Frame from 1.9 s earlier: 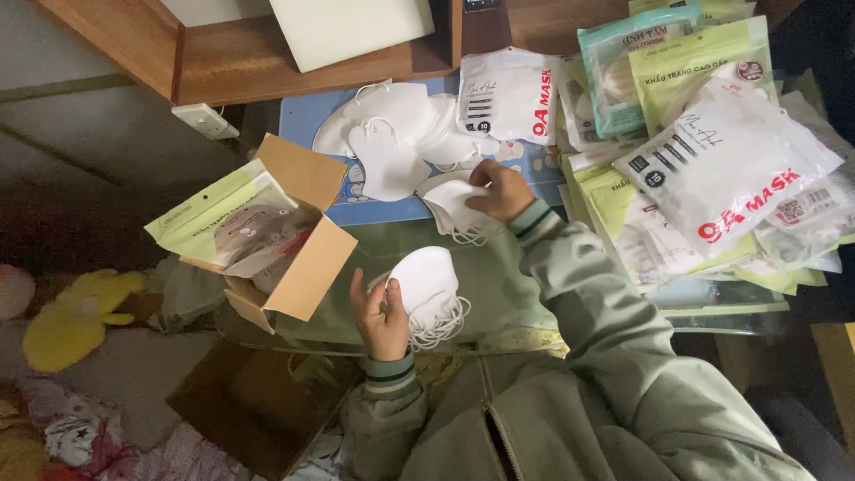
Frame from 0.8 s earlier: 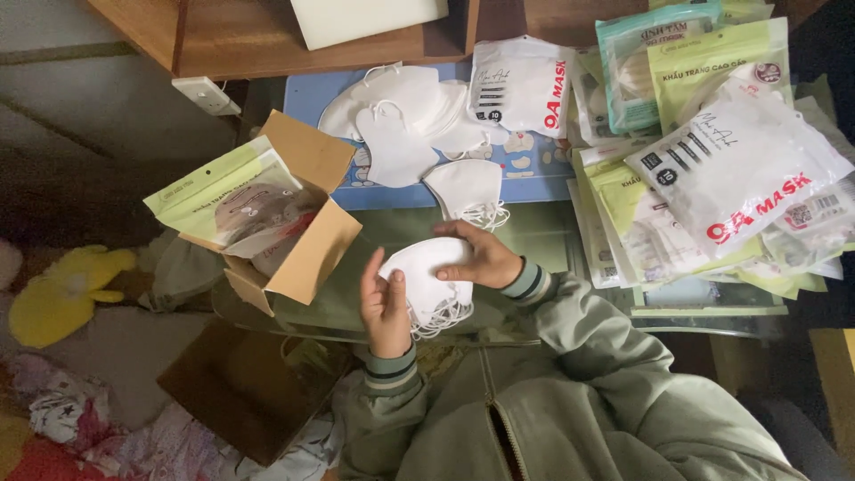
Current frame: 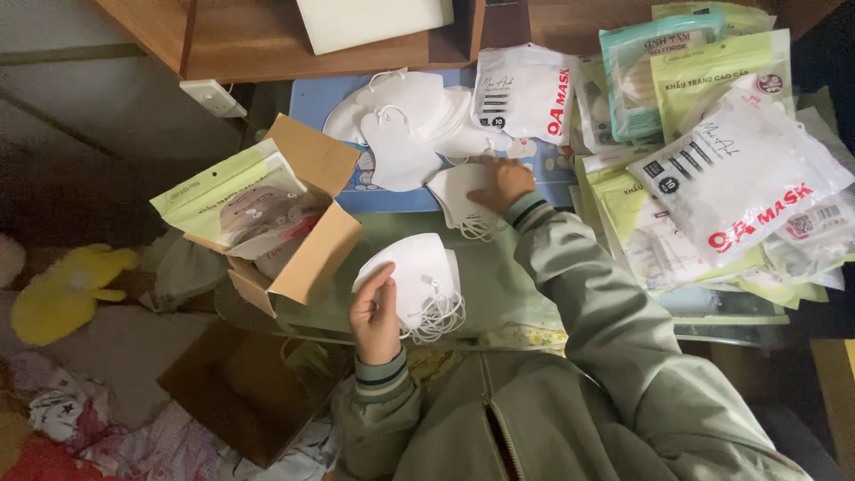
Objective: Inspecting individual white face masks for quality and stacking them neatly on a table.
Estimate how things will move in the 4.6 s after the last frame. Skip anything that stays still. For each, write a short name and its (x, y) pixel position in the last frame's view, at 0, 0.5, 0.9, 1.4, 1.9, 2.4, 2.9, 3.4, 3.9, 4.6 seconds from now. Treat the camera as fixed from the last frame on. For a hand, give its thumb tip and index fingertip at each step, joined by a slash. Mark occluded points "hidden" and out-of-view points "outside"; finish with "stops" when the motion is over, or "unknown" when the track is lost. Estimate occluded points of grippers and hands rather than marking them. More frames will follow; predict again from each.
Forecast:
white face mask: (461, 191) (459, 194) (446, 240) hidden hidden hidden hidden hidden hidden hidden
white face mask: hidden hidden (464, 186) (464, 186) (459, 193) (459, 191) (441, 273) hidden hidden hidden
white face mask: hidden hidden hidden hidden hidden hidden (463, 192) (463, 192) (458, 191) (438, 276)
left hand: (391, 280)/(391, 263) (403, 285)/(403, 268) (393, 280)/(391, 267) (386, 291)/(391, 294) (388, 277)/(390, 271) (388, 278)/(381, 258) (404, 276)/(401, 268) (384, 276)/(384, 269) (384, 276)/(383, 268) (390, 275)/(393, 267)
right hand: (472, 196)/(482, 159) (474, 196)/(479, 164) (464, 222)/(466, 214) (454, 205)/(453, 199) (464, 197)/(477, 155) (475, 174)/(477, 166) (441, 258)/(440, 251) (467, 184)/(479, 151) (467, 177)/(470, 162) (438, 254)/(435, 248)

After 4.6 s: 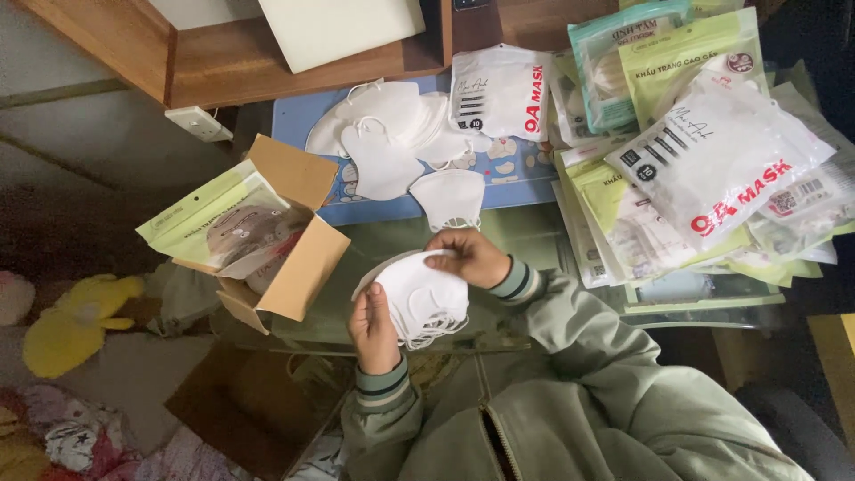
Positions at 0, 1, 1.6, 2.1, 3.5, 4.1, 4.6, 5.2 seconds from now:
stack of white face masks: (414, 294) (407, 286) (408, 289) (413, 290) (411, 279) (281, 319) (305, 310) (425, 266)
small stack of white face masks: hidden hidden hidden hidden hidden (378, 294) (401, 281) (447, 182)
white face mask: (449, 198) (442, 196) (445, 203) (417, 285) hidden hidden hidden hidden
white face mask: hidden hidden hidden (449, 192) (408, 270) hidden hidden hidden
left hand: (379, 288)/(382, 279) (376, 288)/(370, 273) (385, 283)/(384, 277) (390, 284)/(388, 290) (373, 281)/(382, 277) (231, 358)/(273, 363) (257, 350)/(281, 337) (388, 257)/(400, 248)
right hand: (425, 263)/(421, 257) (451, 187)/(462, 155) (456, 185)/(460, 175) (419, 257)/(417, 237) (418, 266)/(424, 232) (401, 301)/(398, 243) (421, 276)/(406, 239) (471, 187)/(477, 145)

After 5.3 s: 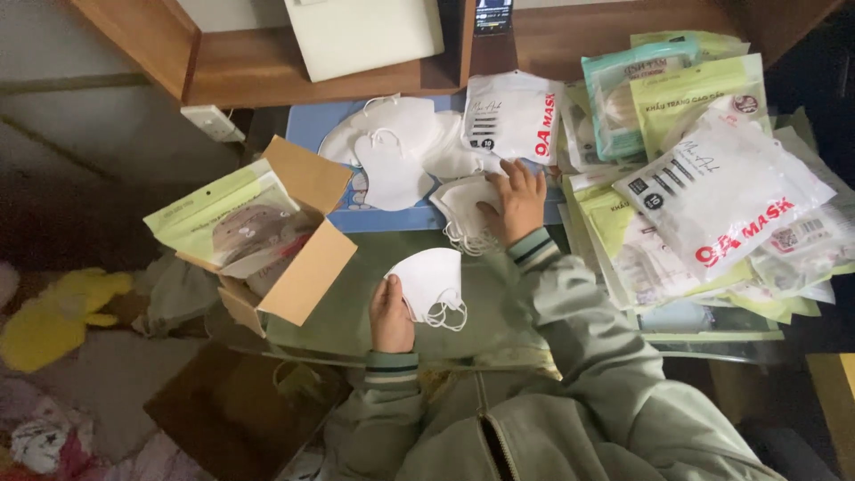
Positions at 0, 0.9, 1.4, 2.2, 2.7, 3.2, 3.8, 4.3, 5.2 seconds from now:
stack of white face masks: (427, 282) (430, 265) (446, 246) (440, 250) (440, 250) stops
small stack of white face masks: (468, 207) (511, 163) stops
white face mask: hidden hidden hidden (470, 197) (471, 197) (481, 188) (436, 242) hidden hidden
white face mask: hidden hidden hidden hidden hidden hidden (479, 192) (472, 197) (451, 216)
left hand: (393, 281)/(399, 272) (402, 250)/(412, 249) (412, 227)/(419, 220) (410, 234)/(414, 228) (408, 235)/(415, 229) (401, 235)/(407, 228) (408, 235)/(414, 228) (401, 250)/(383, 227) (399, 233)/(412, 227)
right hand: (481, 206)/(489, 177) (441, 235)/(445, 230) (475, 206)/(500, 168) (495, 197)/(498, 192) (495, 195)/(497, 179) (516, 178)/(519, 180) (454, 222)/(455, 216) (477, 207)/(505, 169) (470, 207)/(479, 190)

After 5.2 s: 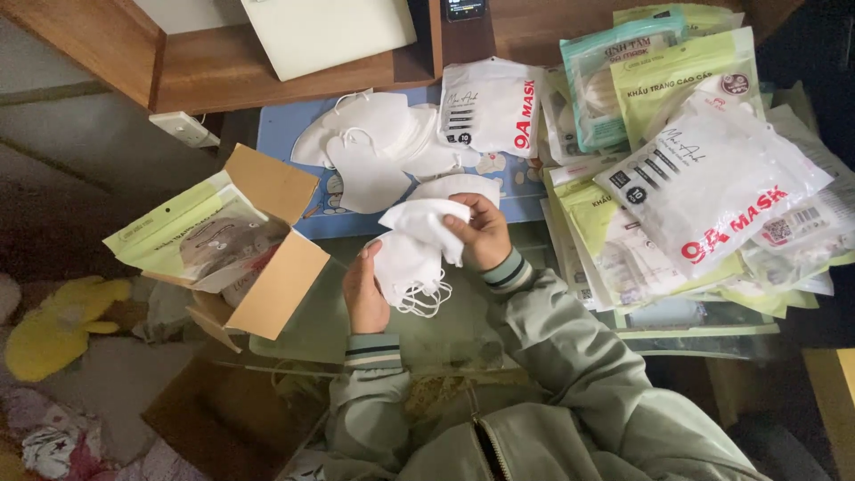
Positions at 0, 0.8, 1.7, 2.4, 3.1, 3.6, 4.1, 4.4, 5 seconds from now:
white face mask: hidden (449, 200) (459, 182) (405, 252) hidden hidden hidden hidden hidden
white face mask: hidden hidden hidden (450, 199) (450, 199) (448, 196) (427, 209) (407, 239) hidden
left hand: (368, 250)/(383, 242) (378, 256)/(385, 252) (378, 249)/(385, 247) (371, 252)/(373, 244) (389, 259)/(386, 246) (388, 259)/(382, 246) (361, 251)/(373, 243) (351, 257)/(371, 242) (375, 250)/(379, 248)
right hand: (446, 215)/(455, 195) (462, 202)/(471, 185) (479, 185)/(484, 184) (427, 240)/(433, 239) (451, 207)/(492, 166) (475, 193)/(483, 189) (457, 212)/(459, 215) (437, 230)/(440, 232) (461, 222)/(489, 183)

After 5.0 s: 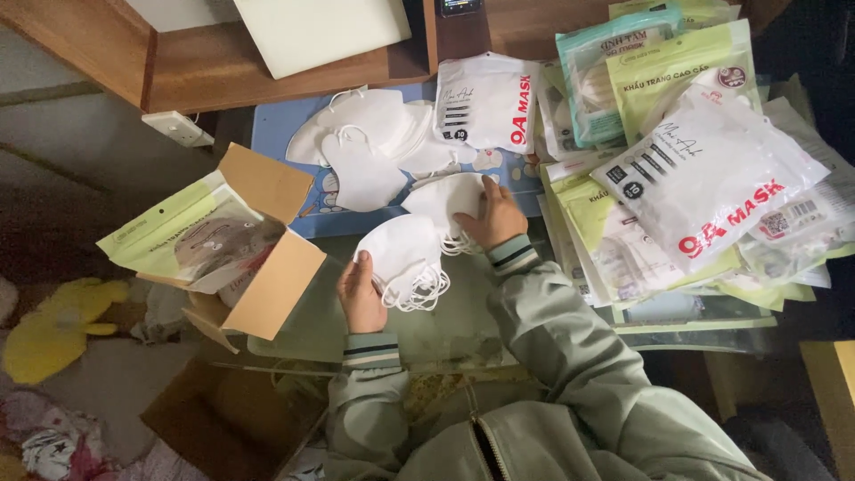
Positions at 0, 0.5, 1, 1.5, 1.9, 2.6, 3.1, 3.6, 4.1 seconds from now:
white face mask: (446, 199) (449, 185) (399, 244) hidden hidden hidden hidden hidden hidden
white face mask: hidden hidden (456, 198) (456, 198) (451, 198) (453, 198) (454, 190) (416, 235) hidden
left hand: (370, 248)/(375, 246) (367, 248)/(372, 246) (360, 248)/(369, 249) (374, 256)/(372, 253) (380, 257)/(378, 245) (381, 256)/(378, 245) (381, 258)/(377, 246) (372, 254)/(377, 247) (375, 261)/(381, 267)
right hand: (458, 218)/(485, 178) (481, 187)/(482, 191) (424, 238)/(429, 238) (463, 209)/(489, 173) (473, 196)/(487, 171) (482, 194)/(492, 188) (486, 184)/(499, 185) (452, 211)/(455, 210) (465, 204)/(493, 167)

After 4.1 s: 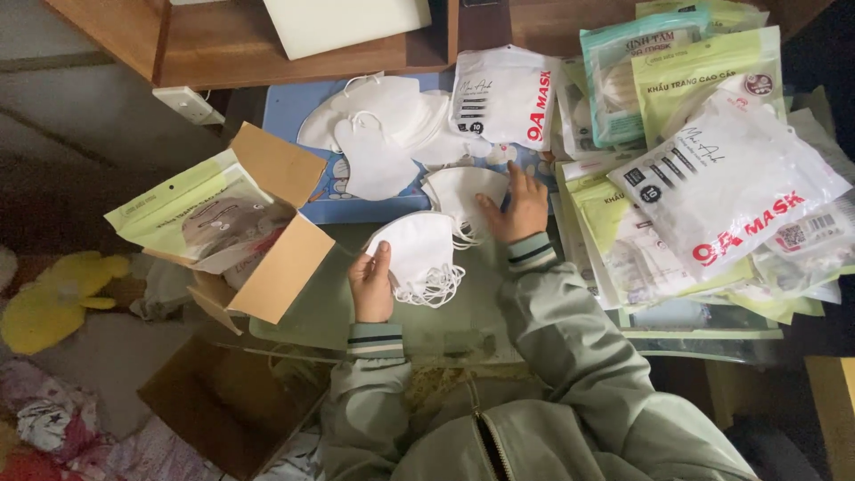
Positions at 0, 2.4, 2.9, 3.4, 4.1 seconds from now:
stack of white face masks: (415, 251) (452, 246) (450, 246) (450, 256) (452, 278)
right hand: (479, 196)/(510, 160) (472, 227)/(472, 214) (472, 229)/(474, 217) (471, 233)/(473, 221) (461, 263)/(451, 238)

